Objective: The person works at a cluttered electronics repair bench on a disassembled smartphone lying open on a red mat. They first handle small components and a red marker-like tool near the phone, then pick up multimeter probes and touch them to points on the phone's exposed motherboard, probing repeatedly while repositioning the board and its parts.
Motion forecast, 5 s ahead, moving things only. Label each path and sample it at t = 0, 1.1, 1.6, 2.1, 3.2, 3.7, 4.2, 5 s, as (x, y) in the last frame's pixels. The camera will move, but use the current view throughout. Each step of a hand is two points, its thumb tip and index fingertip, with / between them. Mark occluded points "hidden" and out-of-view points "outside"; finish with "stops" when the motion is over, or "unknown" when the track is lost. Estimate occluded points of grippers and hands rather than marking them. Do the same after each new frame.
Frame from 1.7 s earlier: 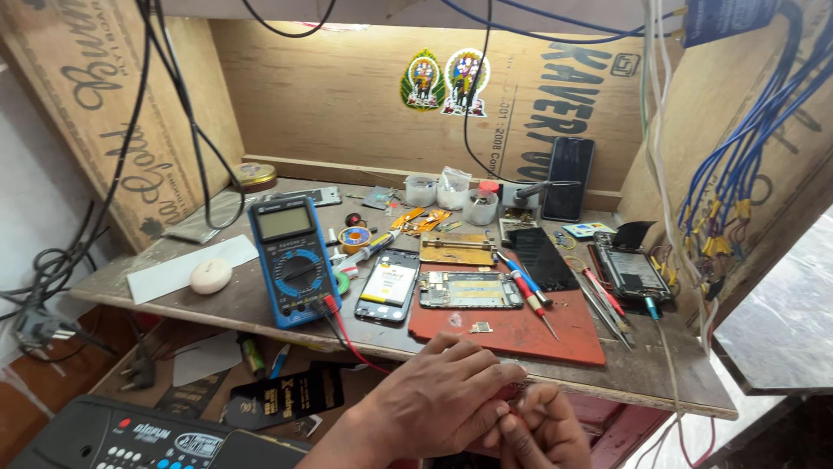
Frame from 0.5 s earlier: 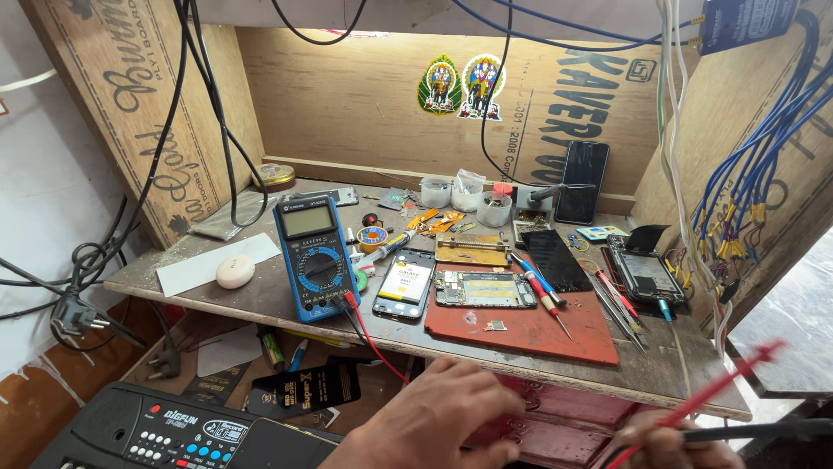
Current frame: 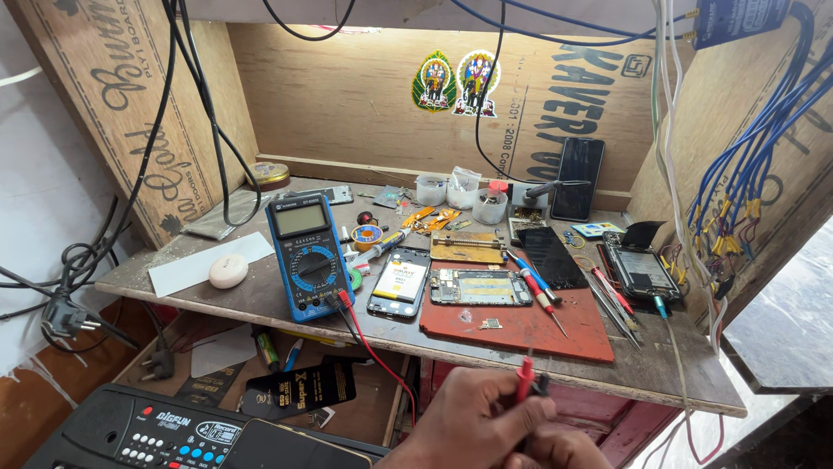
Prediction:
red multimeter probe: (525, 380) (386, 243) (359, 251) (379, 258) (393, 251) (384, 255) (375, 249) (420, 245)
black multimeter probe: (540, 388) hidden hidden hidden hidden (395, 254) (390, 278) (441, 258)
blue-handled tool with silver tip: (534, 279) (534, 279) (534, 279) (534, 279) (500, 250) (556, 272) stops
red precision screwdriver: (541, 297) hidden hidden (486, 284) (500, 263) (550, 297) stops
left hand: (545, 405)/(529, 412) (395, 241)/(401, 267) (366, 253)/(373, 276) (386, 258)/(382, 278) (402, 254)/(399, 274) (398, 253)/(396, 273) (387, 245)/(383, 281) (425, 245)/(431, 280)
right hand: (514, 454)/(514, 447) (459, 236)/(470, 224) (446, 294)/(439, 253) (477, 294)/(468, 259) (489, 266)/(481, 231) (402, 265)/(395, 244) (398, 282)/(390, 266) (450, 280)/(448, 270)

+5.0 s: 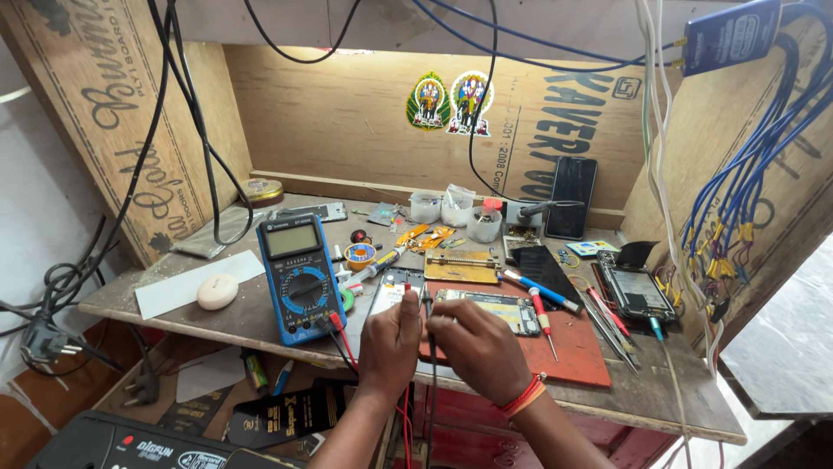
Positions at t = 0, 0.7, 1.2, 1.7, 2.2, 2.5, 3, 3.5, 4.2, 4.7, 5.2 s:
red multimeter probe: (407, 292) (537, 305) (563, 323) (533, 257) (505, 252) (500, 248) (463, 266) (435, 265) (427, 268) (412, 271) (406, 270)
black multimeter probe: (428, 310) (610, 274) (635, 285) (627, 262) (590, 245) (573, 254) (521, 262) (491, 271) (486, 270) (463, 272) (451, 279)
left hand: (411, 294)/(419, 328) (549, 306)/(533, 302) (555, 326)/(558, 303) (544, 256)/(546, 265) (510, 248)/(517, 257) (503, 240)/(511, 254) (466, 258)/(473, 270) (439, 260)/(443, 273) (430, 261)/(433, 272) (416, 263)/(419, 275) (408, 262)/(410, 275)
right hand: (437, 334)/(435, 324) (605, 293)/(617, 284) (628, 290)/(637, 275) (625, 260)/(619, 259) (595, 235)/(586, 247) (578, 242)/(570, 255) (523, 261)/(523, 261) (493, 261)/(489, 270) (487, 262)/(485, 270) (461, 265)/(459, 272) (443, 280)/(441, 276)

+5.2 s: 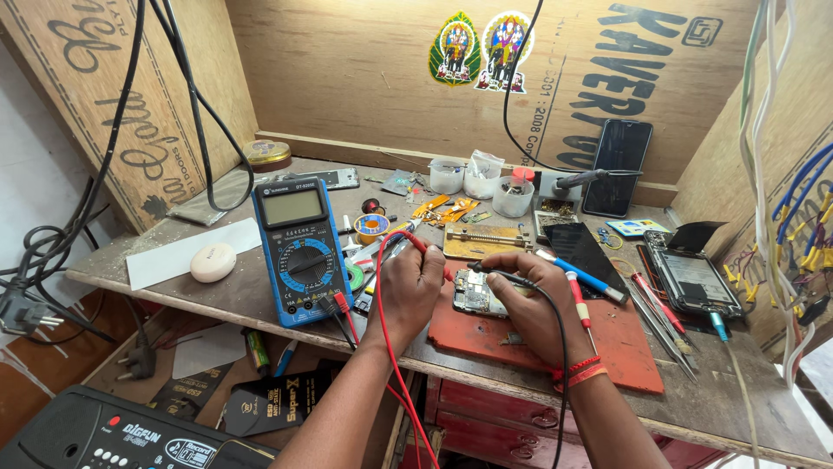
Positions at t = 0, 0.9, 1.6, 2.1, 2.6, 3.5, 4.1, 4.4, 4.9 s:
red multimeter probe: (431, 257) (423, 259) (424, 264) (423, 265) (422, 265) (421, 265) (413, 265) (400, 268) (346, 264)
black multimeter probe: (505, 275) (498, 284) (495, 289) (494, 291) (493, 291) (493, 291) (510, 272) (488, 275) (417, 277)
left hand: (435, 244)/(437, 264) (428, 248)/(432, 267) (430, 252)/(434, 272) (430, 252)/(434, 271) (428, 253)/(432, 272) (426, 251)/(430, 274) (416, 253)/(424, 278) (404, 256)/(413, 278) (351, 254)/(361, 279)
right hand: (492, 276)/(488, 268) (486, 280)/(483, 280) (486, 285)/(483, 286) (487, 286)/(484, 287) (484, 287)/(482, 287) (487, 285)/(483, 284) (503, 261)/(492, 279) (485, 263)/(475, 281) (411, 281)/(410, 273)

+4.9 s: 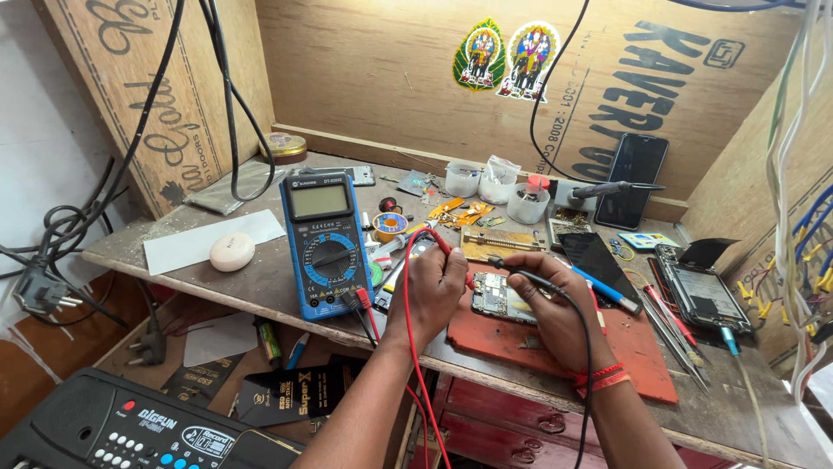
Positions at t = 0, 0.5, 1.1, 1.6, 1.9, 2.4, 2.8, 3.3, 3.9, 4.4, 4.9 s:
red multimeter probe: (450, 257) (389, 255) (367, 255) (365, 255) (370, 254) (381, 256) (391, 256) (401, 257) (406, 260) (418, 261) (428, 263)
black multimeter probe: (521, 272) (471, 266) (444, 269) (437, 271) (444, 272) (454, 273) (463, 273) (471, 274) (476, 275) (486, 275) (495, 278)
left hand: (459, 248)/(461, 272) (395, 247)/(398, 269) (371, 248)/(375, 268) (368, 251)/(372, 270) (373, 249)/(377, 267) (386, 251)/(388, 270) (395, 253)/(395, 270) (407, 255)/(404, 269) (413, 256)/(409, 271) (426, 261)/(419, 273) (437, 262)/(428, 272)
right hand: (517, 276)/(509, 269) (467, 260)/(458, 271) (443, 262)/(433, 276) (435, 265)/(426, 279) (441, 264)/(432, 279) (453, 265)/(443, 279) (462, 266)/(451, 279) (469, 266)/(458, 279) (474, 268)/(463, 280) (483, 270)/(472, 281) (491, 272)/(481, 283)

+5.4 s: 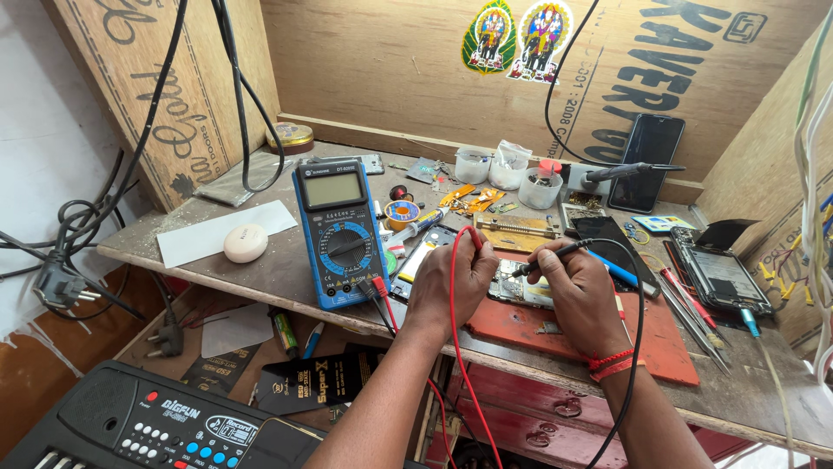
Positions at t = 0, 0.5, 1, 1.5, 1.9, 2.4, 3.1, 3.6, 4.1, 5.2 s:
red multimeter probe: (478, 242) (478, 240) (480, 241) (478, 242) (480, 243) (479, 243) (479, 241) (460, 239) stops
left hand: (490, 243)/(477, 255) (490, 241)/(477, 253) (491, 242)/(479, 254) (490, 243)/(478, 255) (492, 243)/(480, 255) (491, 241)/(478, 255) (490, 242)/(478, 253) (471, 230)/(472, 251) (470, 237)/(468, 256) (465, 236)/(460, 249)

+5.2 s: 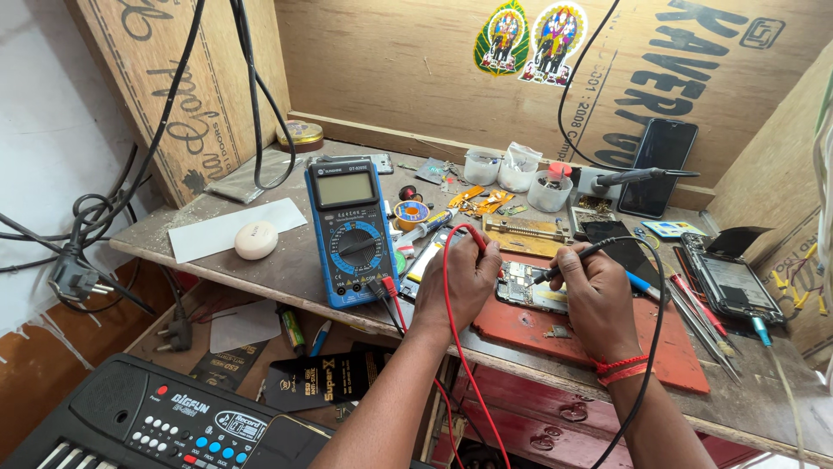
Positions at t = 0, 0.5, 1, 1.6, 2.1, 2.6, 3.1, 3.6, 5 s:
right hand: (565, 248)/(554, 268) (563, 253)/(552, 272) (559, 256)/(547, 273) (559, 259)/(546, 277) stops

